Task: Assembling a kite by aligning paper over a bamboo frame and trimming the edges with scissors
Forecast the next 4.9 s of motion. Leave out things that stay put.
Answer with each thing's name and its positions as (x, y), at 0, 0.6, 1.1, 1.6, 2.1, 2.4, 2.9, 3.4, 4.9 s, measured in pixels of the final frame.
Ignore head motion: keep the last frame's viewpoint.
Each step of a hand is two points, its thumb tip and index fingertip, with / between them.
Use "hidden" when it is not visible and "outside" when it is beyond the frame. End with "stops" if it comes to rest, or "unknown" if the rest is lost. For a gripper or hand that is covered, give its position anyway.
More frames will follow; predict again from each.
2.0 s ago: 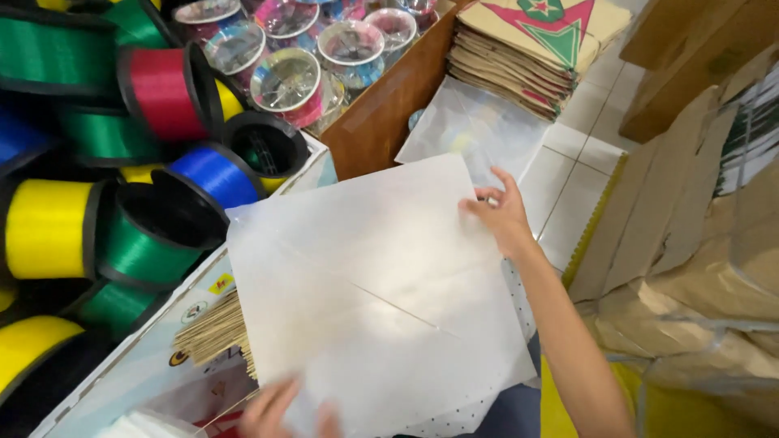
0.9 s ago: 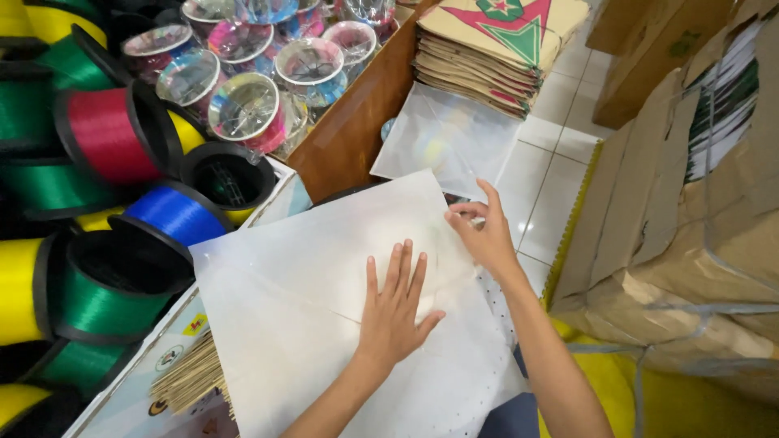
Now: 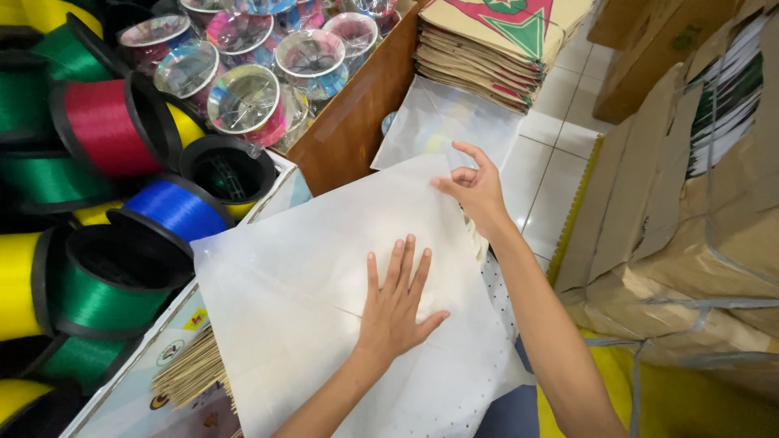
left hand: (451, 314)/(429, 253) (455, 326)/(443, 266) (456, 327)/(444, 268) (458, 335)/(448, 278) (444, 321)/(441, 268) (440, 295)/(437, 250) (439, 287)/(429, 233) (425, 290)/(413, 229) (424, 287)/(446, 221)
right hand: (434, 183)/(455, 146) (425, 180)/(440, 159) (426, 179)/(438, 155) (465, 214)/(481, 194) (437, 308)/(453, 277) (432, 314)/(441, 282) (452, 273)/(481, 240) (451, 244)/(471, 200) (443, 274)/(465, 182)

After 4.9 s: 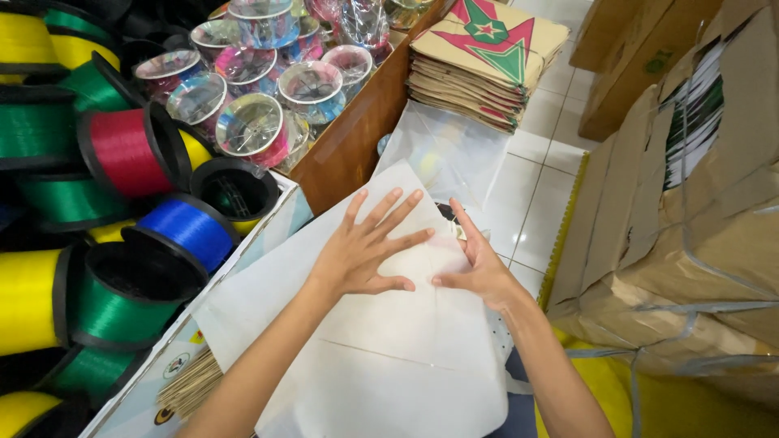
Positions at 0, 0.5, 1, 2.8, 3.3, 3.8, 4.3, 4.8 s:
white paper kite with bamboo frame: (363, 316) (371, 316) (377, 317) (393, 116) (376, 87) (372, 35) (467, 95) (491, 81)
left hand: (419, 296)/(438, 233) (407, 249)/(408, 182) (401, 194)/(381, 144) (203, 161)/(172, 76) (168, 105)/(90, 16) outside (225, 110)/(146, 29) (275, 151)/(234, 93)

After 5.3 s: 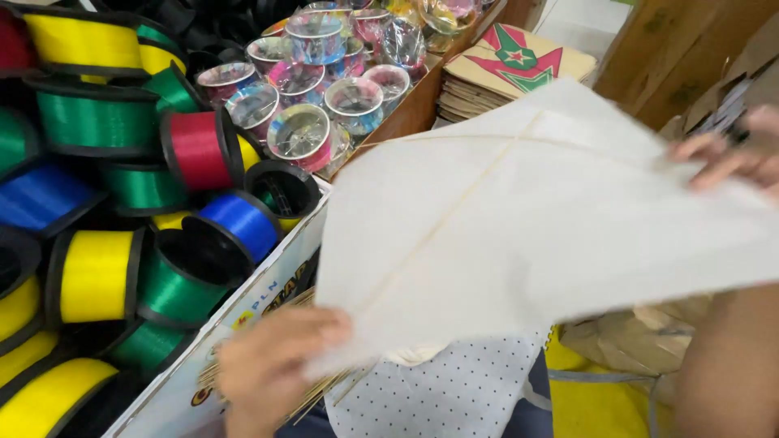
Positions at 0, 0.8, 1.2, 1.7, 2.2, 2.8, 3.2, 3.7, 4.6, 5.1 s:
white paper kite with bamboo frame: (493, 219) (419, 285) (414, 273) (423, 285) (426, 276) (433, 271) (425, 267) (428, 272) (386, 240) (411, 248)
left hand: (326, 352)/(339, 334) (498, 422)/(505, 399) (474, 379)/(504, 369) (458, 381)/(443, 335) (329, 256)/(311, 257) (331, 269)/(319, 256) (330, 260)/(315, 254) (333, 274)/(321, 260) (282, 341)/(272, 313) (293, 339)/(274, 323)
right hand: (721, 215)/(719, 169) (551, 226)/(545, 221) (536, 257)/(542, 248) (530, 239)/(542, 234) (513, 204)/(537, 190) (529, 209)/(522, 212) (524, 222)/(509, 220) (502, 236)/(496, 233) (487, 222)/(475, 202) (509, 207)/(497, 183)

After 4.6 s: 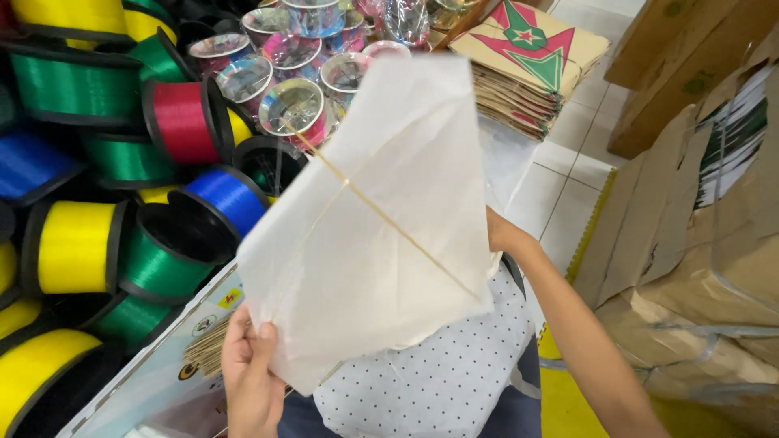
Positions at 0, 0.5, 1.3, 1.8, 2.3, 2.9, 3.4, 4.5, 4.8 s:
white paper kite with bamboo frame: (377, 225) (403, 234) (390, 251) (363, 194) (356, 225) (361, 251) (372, 253) (406, 259) (410, 255)
green-handled scissors: hidden hidden (513, 229) (486, 193) (472, 206) (470, 220) (486, 238) (536, 315) (527, 376)
left hand: (266, 325)/(258, 296) (278, 323)/(261, 306) (290, 317)/(270, 302) (254, 258)/(231, 244) (260, 301)/(235, 289) (442, 391)/(436, 387) (466, 334)/(444, 320) (472, 342)/(459, 326) (476, 335)/(465, 319)
right hand: (483, 209)/(473, 189) (507, 194)/(496, 169) (493, 236)/(504, 204) (468, 193)/(486, 167) (459, 206)/(471, 181) (459, 227)/(466, 198) (470, 238)/(487, 214) (517, 316)/(542, 287) (505, 370)/(520, 342)

